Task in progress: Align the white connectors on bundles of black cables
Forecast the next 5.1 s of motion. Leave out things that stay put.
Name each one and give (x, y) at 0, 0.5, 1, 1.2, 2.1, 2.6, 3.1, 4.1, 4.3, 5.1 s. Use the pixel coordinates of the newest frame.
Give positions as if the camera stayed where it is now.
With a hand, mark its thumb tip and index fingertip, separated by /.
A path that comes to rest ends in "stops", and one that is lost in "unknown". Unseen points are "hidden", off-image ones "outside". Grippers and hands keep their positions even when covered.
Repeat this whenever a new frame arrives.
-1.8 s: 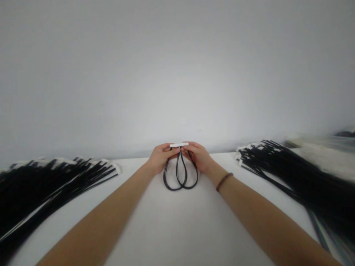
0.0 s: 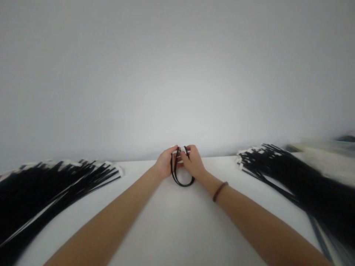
black cable harness with white connectors: (181, 177) (187, 172) (191, 178) (181, 175) (178, 182) (184, 185) stops
left hand: (179, 147)/(182, 151) (190, 151)/(188, 147) (190, 152)/(189, 150) (183, 148)/(185, 147) (172, 145)/(174, 149) (180, 149)/(181, 148) stops

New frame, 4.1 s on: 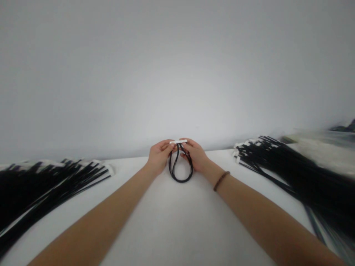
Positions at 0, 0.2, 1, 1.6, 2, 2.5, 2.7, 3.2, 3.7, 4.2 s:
black cable harness with white connectors: (181, 180) (181, 179) (181, 179) (181, 181) (186, 200) (186, 200) (187, 200) (186, 204) (186, 206) (186, 207)
left hand: (175, 144)/(175, 141) (176, 144)/(175, 142) (176, 144)/(176, 142) (170, 140)/(171, 143) (180, 174)/(192, 168) (179, 147)/(181, 146) stops
right hand: (182, 144)/(181, 141) (182, 143)/(181, 141) (182, 143)/(181, 141) (184, 142)/(182, 140) (188, 140)/(187, 142) (183, 141)/(180, 144) (182, 143)/(180, 144) (182, 144)/(185, 145) (183, 145)/(187, 147) (182, 149)/(184, 148)

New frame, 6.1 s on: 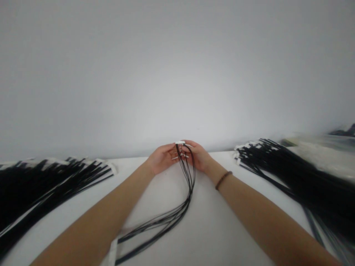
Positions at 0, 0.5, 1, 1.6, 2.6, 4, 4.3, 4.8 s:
black cable harness with white connectors: (186, 205) (186, 204) (186, 207) (187, 205) (181, 206) (130, 154) (126, 156) (132, 160)
left hand: (176, 145)/(181, 145) (177, 147)/(182, 146) (178, 148)/(180, 148) (181, 149)/(181, 150) (180, 147)/(182, 147) (99, 103)/(88, 91) (94, 101)/(82, 89) (107, 104)/(99, 94)
right hand: (182, 149)/(181, 142) (183, 148)/(182, 140) (183, 150)/(181, 142) (184, 148)/(183, 141) (177, 154)/(177, 158) (150, 201)/(156, 202) (149, 211)/(151, 211) (141, 213)/(151, 214)

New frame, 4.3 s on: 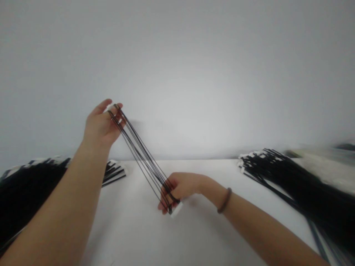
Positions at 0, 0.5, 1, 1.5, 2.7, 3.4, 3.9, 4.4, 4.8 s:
black cable harness with white connectors: (143, 158) (147, 163) (136, 152) (137, 159) (146, 186) (139, 203) (84, 206) hidden hidden
large bundle of black cables: (33, 190) (33, 190) (33, 190) (33, 190) (33, 190) (33, 190) (33, 190) outside outside
left hand: (119, 110)/(112, 100) (129, 112)/(124, 104) (107, 104)/(98, 97) (109, 102)/(98, 93) (141, 128)/(139, 120) (153, 237)/(148, 231) (76, 210)/(107, 195) (49, 216)/(52, 191) (61, 212)/(63, 204)
right hand: (162, 209)/(162, 210) (155, 211)/(162, 213) (166, 188)/(163, 204) (167, 209)/(168, 225) (151, 257)/(158, 253) (167, 204)/(164, 209) (175, 192)/(164, 199) (173, 184)/(162, 190) (174, 184)/(163, 191)

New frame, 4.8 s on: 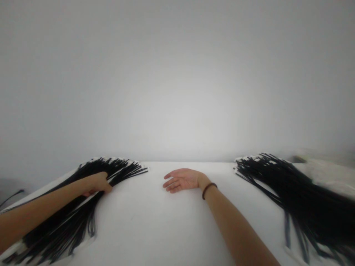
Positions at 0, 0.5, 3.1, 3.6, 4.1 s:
large bundle of black cables: (69, 199) (71, 205) hidden hidden (88, 182)
left hand: (107, 189)/(108, 185) (113, 200)/(113, 200) unknown
right hand: (173, 175)/(166, 180) (173, 175)/(166, 180) (173, 177)/(165, 180) (173, 176)/(165, 180) (176, 176)/(175, 179)

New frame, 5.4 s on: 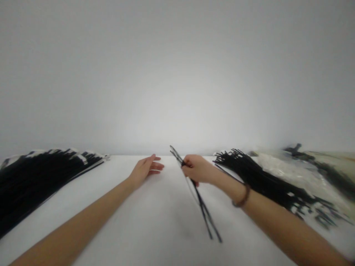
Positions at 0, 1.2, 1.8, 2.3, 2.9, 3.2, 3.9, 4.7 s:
black cable harness with white connectors: (197, 192) (164, 188) (151, 177) (141, 188) (133, 188) (133, 179) (164, 187) (163, 188)
left hand: (157, 157)/(161, 161) (164, 155)/(166, 164) (139, 149)/(142, 149) (139, 149)/(142, 149) (140, 150)/(141, 149) (142, 150)/(143, 149) (163, 157)/(162, 157) (164, 158)/(163, 157)
right hand: (186, 170)/(186, 174) (168, 155)/(165, 156) (164, 192)/(158, 190) (175, 206)/(160, 188) (153, 222)/(148, 219) (153, 172)/(151, 174) (167, 156)/(167, 158) (169, 157)/(169, 158)

